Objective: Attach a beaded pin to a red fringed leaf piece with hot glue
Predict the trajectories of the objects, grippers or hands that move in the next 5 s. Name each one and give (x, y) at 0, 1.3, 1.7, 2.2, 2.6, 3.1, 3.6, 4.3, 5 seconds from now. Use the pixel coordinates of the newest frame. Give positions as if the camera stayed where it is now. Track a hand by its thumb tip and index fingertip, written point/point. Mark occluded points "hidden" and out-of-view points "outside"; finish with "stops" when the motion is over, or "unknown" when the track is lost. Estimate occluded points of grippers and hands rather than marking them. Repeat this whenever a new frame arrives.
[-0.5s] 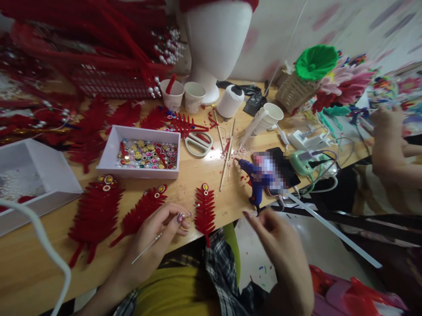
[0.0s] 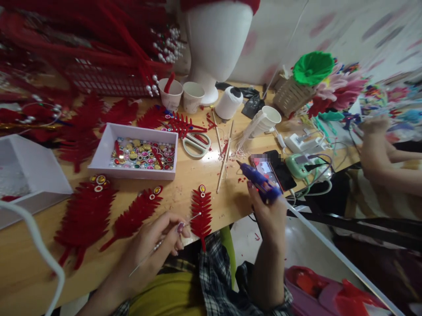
blue hot glue gun: (260, 182) (235, 220) (243, 218) (254, 189) (255, 187) (254, 188) (254, 189) (254, 189) (251, 195)
thin beaded pin: (163, 241) (174, 245) (171, 244) (171, 215) (174, 208) (172, 208) (171, 209) (160, 213) (149, 227)
left hand: (181, 224)/(187, 230) (188, 233)/(194, 239) (187, 231)/(198, 228) (191, 204)/(192, 212) (192, 202)/(192, 205) (192, 201)/(189, 207) (192, 201)/(189, 204) (185, 205)/(180, 207) (178, 211)/(170, 223)
right hand: (250, 184)/(252, 183) (220, 221)/(233, 226) (231, 221)/(238, 226) (243, 188)/(248, 199) (243, 185)/(243, 194) (240, 193)/(259, 196) (194, 232)/(190, 219) (216, 223)/(223, 241) (241, 196)/(241, 197)

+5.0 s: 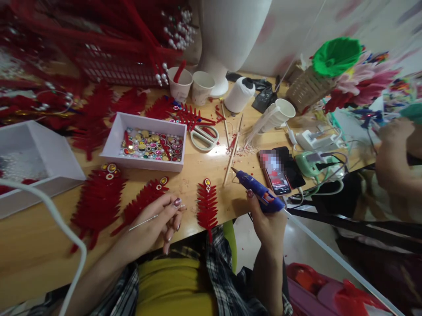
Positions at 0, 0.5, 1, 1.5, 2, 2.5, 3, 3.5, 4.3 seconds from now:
blue hot glue gun: (259, 190) (246, 214) (243, 212) (242, 212) (242, 214) (267, 186) stops
thin beaded pin: (157, 216) (156, 219) (179, 234) (181, 235) (181, 234) (178, 231) (172, 223) (174, 223) (173, 220)
left hand: (185, 202)/(177, 214) (185, 207)/(179, 217) (202, 224)/(208, 226) (202, 224)/(209, 216) (202, 224)/(210, 216) (199, 222)/(206, 227) (195, 212)/(198, 224) (201, 211)/(204, 221) (198, 211)/(199, 224)
right hand: (248, 191)/(247, 192) (236, 215)/(244, 225) (233, 213)/(244, 225) (233, 213)/(245, 225) (233, 216)/(243, 226) (258, 189)/(257, 191) (294, 221)/(296, 227) (213, 217)/(210, 205) (220, 211)/(217, 212)

